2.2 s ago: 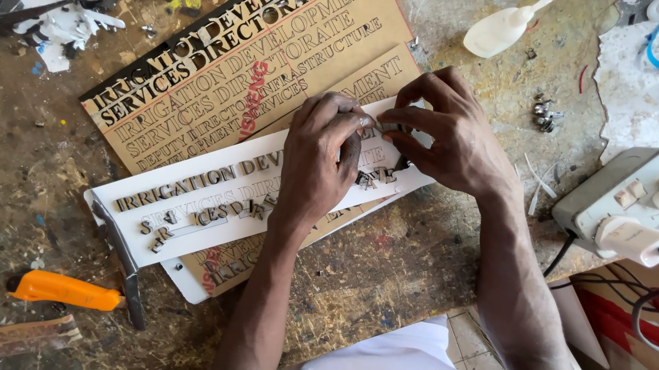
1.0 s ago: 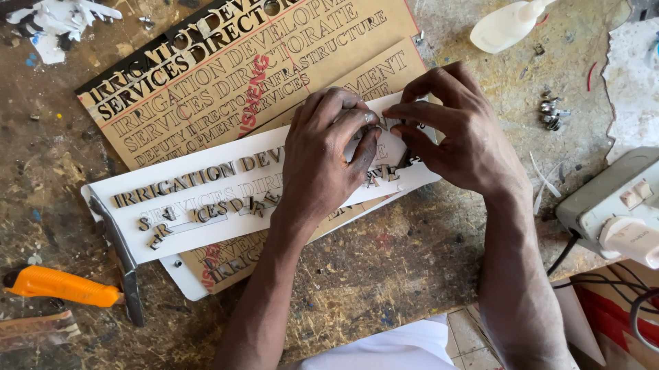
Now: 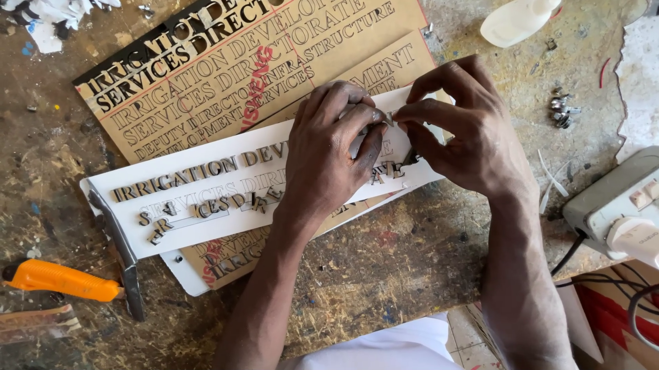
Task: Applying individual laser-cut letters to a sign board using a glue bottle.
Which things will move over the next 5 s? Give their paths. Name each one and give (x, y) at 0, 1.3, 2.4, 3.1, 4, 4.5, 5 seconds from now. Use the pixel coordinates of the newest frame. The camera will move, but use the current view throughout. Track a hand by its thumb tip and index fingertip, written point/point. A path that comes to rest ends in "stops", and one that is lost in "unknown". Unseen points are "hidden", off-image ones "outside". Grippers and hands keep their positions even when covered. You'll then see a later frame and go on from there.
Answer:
left hand: (382, 125)/(376, 121) (381, 128)/(375, 122) (381, 126)/(378, 125) (374, 127)/(380, 123) (368, 126)/(381, 123) (367, 129)/(380, 126) (375, 127)/(380, 124)
right hand: (398, 119)/(398, 116) (410, 127)/(392, 124) (424, 146)/(401, 130) (418, 146)/(393, 127) stops

